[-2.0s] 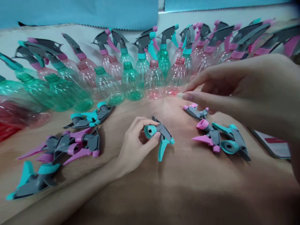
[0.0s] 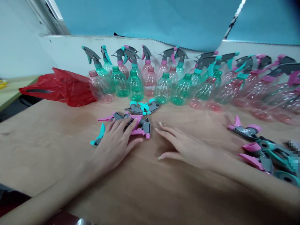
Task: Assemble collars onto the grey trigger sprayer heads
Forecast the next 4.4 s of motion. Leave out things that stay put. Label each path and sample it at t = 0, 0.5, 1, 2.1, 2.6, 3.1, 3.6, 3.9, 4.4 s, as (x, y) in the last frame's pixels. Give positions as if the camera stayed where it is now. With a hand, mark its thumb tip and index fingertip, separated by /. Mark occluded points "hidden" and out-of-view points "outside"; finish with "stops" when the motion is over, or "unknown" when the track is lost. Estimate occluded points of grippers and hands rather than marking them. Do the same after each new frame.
grey trigger sprayer head with teal collar: (99, 137) (111, 154) (162, 162) (184, 137) (184, 137) (185, 136) (188, 141) (191, 144) (187, 139)
white ring gasket: hidden hidden (173, 163) (192, 137) (193, 137) (193, 136) (195, 142) (198, 147) (193, 139)
left hand: (141, 138)/(139, 121) (114, 167)/(114, 151) (166, 171)/(162, 167) (197, 142)/(194, 131) (193, 137)/(198, 129) (199, 140)/(200, 130) (197, 143)/(196, 140) (196, 144)/(196, 145) (195, 140)/(198, 134)
right hand: (160, 159)/(157, 130) (141, 165)/(142, 138) (176, 156)/(167, 152) (197, 142)/(191, 139) (198, 147)/(191, 148) (199, 141)/(193, 137) (199, 146)/(197, 143) (203, 152)/(200, 151) (198, 148)/(200, 142)

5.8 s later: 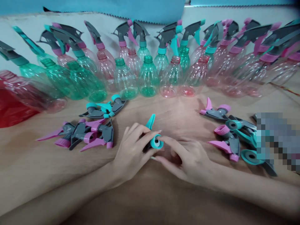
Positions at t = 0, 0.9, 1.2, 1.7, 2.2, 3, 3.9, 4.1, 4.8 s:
grey trigger sprayer head with teal collar: (154, 140) (157, 142) (159, 144) (160, 146) (160, 145) (161, 145) (157, 144) (157, 143) (159, 141)
white ring gasket: (157, 142) (159, 144) (162, 146) (164, 150) (164, 149) (165, 148) (162, 146) (162, 145) (162, 143)
left hand: (161, 146)/(161, 133) (165, 147)/(166, 137) (167, 152)/(167, 140) (168, 156)/(169, 144) (167, 153)/(168, 144) (164, 150)/(169, 138) (164, 149)/(160, 144) (164, 148)/(161, 142) (167, 150)/(166, 139)
right hand: (160, 157)/(160, 139) (166, 147)/(167, 143) (170, 146)/(172, 152) (167, 147)/(177, 146) (166, 153)/(174, 148) (159, 147)/(167, 138) (158, 142)/(159, 142) (155, 143)/(155, 138) (174, 139)/(170, 144)

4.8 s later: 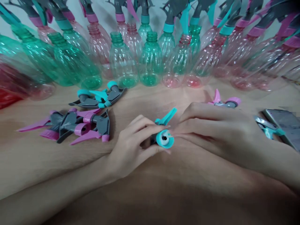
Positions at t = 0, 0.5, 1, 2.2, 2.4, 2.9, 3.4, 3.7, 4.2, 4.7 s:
grey trigger sprayer head with teal collar: (162, 135) (167, 142) (164, 137) (165, 137) (163, 137) (160, 133) (161, 135) (171, 167) (169, 156) (159, 131)
white ring gasket: (165, 137) (171, 147) hidden (172, 140) (172, 136) (173, 126) (149, 120) (149, 120) (155, 120) hidden
left hand: (171, 146)/(170, 133) (173, 156)/(181, 141) (168, 146)/(175, 132) (167, 146)/(170, 132) (167, 145)/(168, 131) (167, 142)/(165, 130) (168, 145)/(167, 132) (176, 178)/(180, 155) (175, 172)/(177, 149) (165, 143)/(164, 128)
right hand: (182, 134)/(176, 140) (181, 147)/(186, 163) (176, 149)/(191, 156) unknown

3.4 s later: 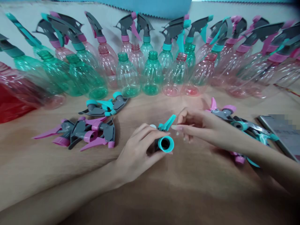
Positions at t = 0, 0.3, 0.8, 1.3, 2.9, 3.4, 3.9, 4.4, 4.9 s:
grey trigger sprayer head with teal collar: (164, 141) (173, 171) (169, 163) (159, 138) (159, 142) (158, 143) (163, 144) (158, 143) (188, 146)
white ring gasket: (153, 127) (153, 127) (159, 128) (174, 129) (163, 144) (162, 144) (160, 142) (158, 140) (174, 140)
left hand: (170, 150)/(169, 138) (178, 181)/(181, 159) (177, 176)/(178, 154) (167, 149)/(165, 135) (171, 153)/(168, 142) (167, 148)/(164, 141) (168, 147)/(168, 138) (160, 140)/(159, 133) (168, 141)/(168, 131)
right hand: (177, 130)/(179, 130) (171, 123)/(166, 118) (152, 135)/(155, 131) (177, 123)/(175, 127) unknown

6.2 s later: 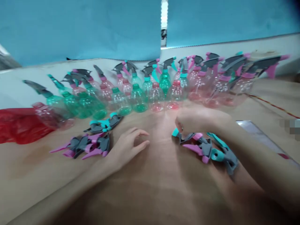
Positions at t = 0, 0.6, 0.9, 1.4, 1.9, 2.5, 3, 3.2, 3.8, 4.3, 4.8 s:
grey trigger sprayer head with teal collar: (184, 136) (173, 136) stops
grey trigger sprayer head with pink collar: (100, 146) (101, 149) (116, 157) (137, 157) (133, 146) (128, 143) (132, 148) (133, 148) (133, 149) (134, 144) (128, 139)
left hand: (147, 141)/(149, 137) (99, 145)/(97, 143) (115, 151)/(117, 146) (136, 162)/(138, 156) (137, 149)/(139, 143) (136, 145)/(134, 138) (134, 147)/(137, 142) (134, 148)/(137, 143) (136, 148)/(138, 144) (139, 145)/(140, 139) (135, 142)/(133, 133)
right hand: (185, 134)/(189, 135) (133, 153)/(142, 153) (126, 153)/(133, 152) (139, 163)/(144, 157) (138, 142)/(138, 139) (133, 144)/(134, 133) (135, 151)/(132, 136) (136, 151)/(132, 136) (137, 149)/(132, 138) (140, 144)/(141, 136) (140, 138)/(144, 134)

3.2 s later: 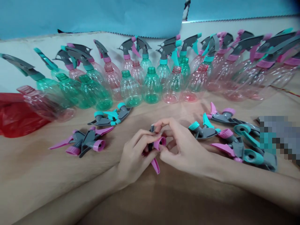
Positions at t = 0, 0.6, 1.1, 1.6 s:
grey trigger sprayer head with pink collar: (155, 146) (155, 147) (152, 139) (145, 134)
left hand: (156, 145)/(161, 140) (159, 146)/(161, 141) (158, 141)/(159, 134) (155, 137)/(152, 127)
right hand: (160, 149)/(155, 131) (161, 146)/(153, 134) (160, 140)/(160, 130) (161, 133)/(163, 128)

